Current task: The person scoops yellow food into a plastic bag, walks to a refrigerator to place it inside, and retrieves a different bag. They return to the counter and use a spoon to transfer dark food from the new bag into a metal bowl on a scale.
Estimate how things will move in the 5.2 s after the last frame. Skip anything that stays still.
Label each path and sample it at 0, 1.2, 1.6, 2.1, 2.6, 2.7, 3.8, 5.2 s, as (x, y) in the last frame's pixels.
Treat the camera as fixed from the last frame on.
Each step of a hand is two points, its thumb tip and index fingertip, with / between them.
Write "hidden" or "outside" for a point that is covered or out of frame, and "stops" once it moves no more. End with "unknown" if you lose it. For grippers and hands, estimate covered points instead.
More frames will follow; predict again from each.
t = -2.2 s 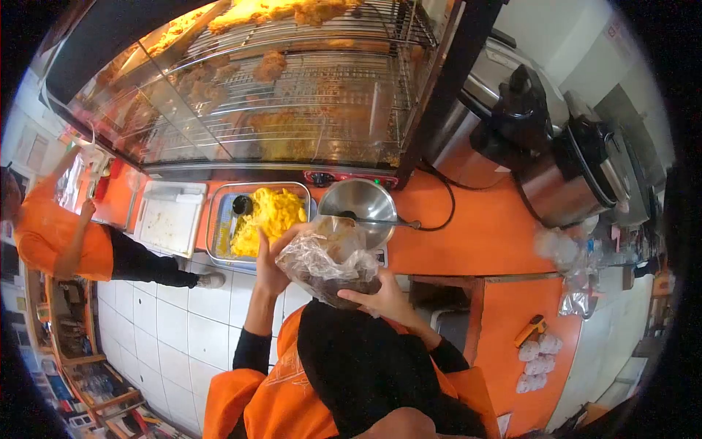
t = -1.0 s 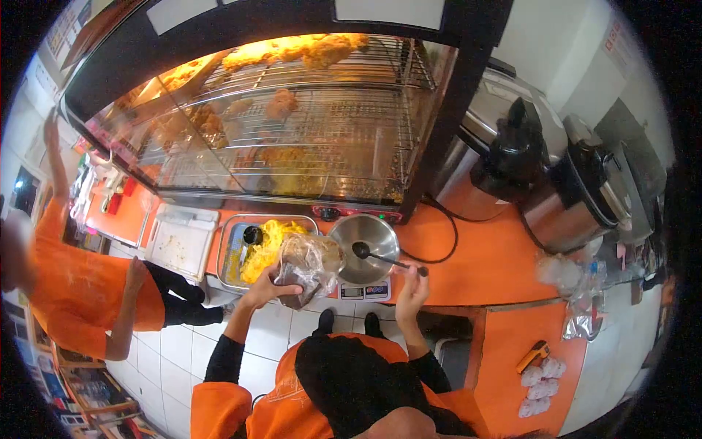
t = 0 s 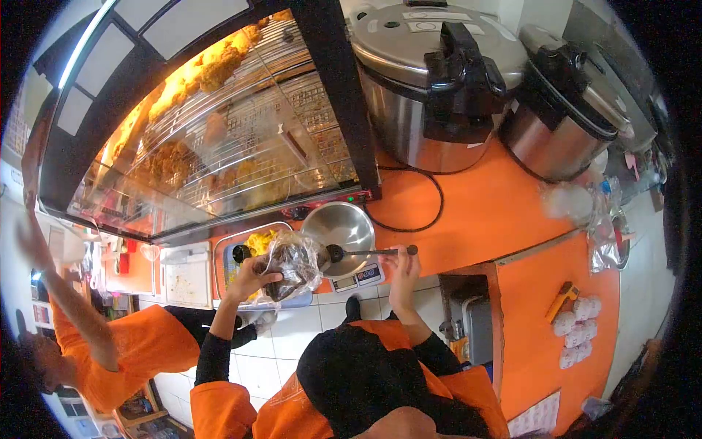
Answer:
clear plastic bag of dark sauce: (292, 266) (285, 253) (283, 251) (283, 250) (285, 253) (285, 252) (282, 254) (254, 315)
long black spoon: (370, 252) (367, 248) (366, 248) (366, 249) (366, 251) (366, 252) (364, 249) (317, 256)
left hand: (281, 277)/(280, 264) (268, 260)/(267, 258) (265, 257)/(266, 251) (264, 258)/(265, 252) (266, 259)/(267, 249) (264, 259)/(265, 248) (263, 263)/(262, 251) (259, 315)/(255, 300)
right hand: (405, 248)/(395, 248) (401, 245)/(391, 246) (401, 243)/(390, 245) (400, 245)/(391, 246) (398, 250)/(391, 250) (399, 250)/(391, 250) (400, 249)/(392, 249) (389, 195)/(411, 200)

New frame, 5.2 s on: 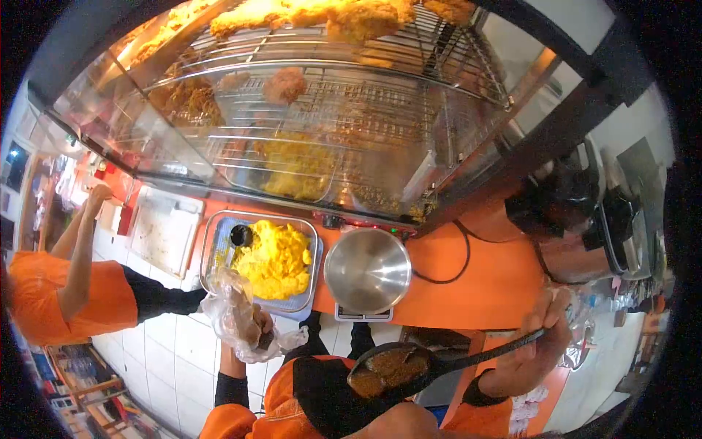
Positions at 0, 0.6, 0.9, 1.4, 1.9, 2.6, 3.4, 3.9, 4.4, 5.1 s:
clear plastic bag of dark sauce: (244, 318) (244, 322) (249, 312) (282, 291) (304, 274) (308, 250) (307, 249) (313, 251) (309, 255) (301, 264)
long black spoon: (455, 361) (456, 338) (373, 299) (379, 295) (409, 298) (410, 301) (404, 302) (402, 301) (401, 298) (395, 282)
left hand: (250, 322)/(248, 301) (253, 332)/(249, 307) (252, 326)/(248, 296) (270, 307)/(270, 285) (283, 283)/(286, 273) (282, 255)/(278, 239) (285, 252)/(277, 229) (289, 251)/(279, 226) (284, 256)/(284, 243) (281, 276)/(285, 260)
right hand: (550, 333)/(538, 323) (536, 306)/(531, 313) (402, 334)/(396, 326) (399, 333)/(392, 323) (447, 312)/(436, 307) (444, 314)/(430, 309) (438, 313)/(426, 309) (438, 313)/(423, 309) (436, 313)/(426, 309) (442, 312)/(434, 307)

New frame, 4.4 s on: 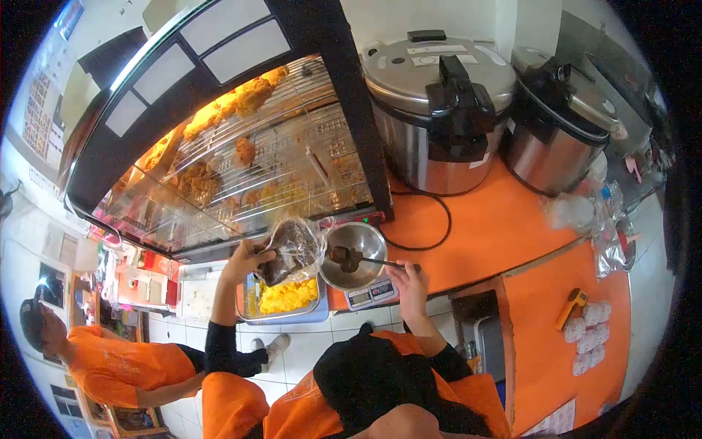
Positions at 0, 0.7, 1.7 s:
clear plastic bag of dark sauce: (292, 251) (289, 260) (293, 297)
long black spoon: (374, 261) (355, 246) (357, 274)
left hand: (273, 256)/(273, 249) (277, 272)/(279, 262) (263, 294)/(288, 278)
right hand: (410, 262)/(403, 264) (404, 255)/(396, 254) (380, 293)/(368, 285)

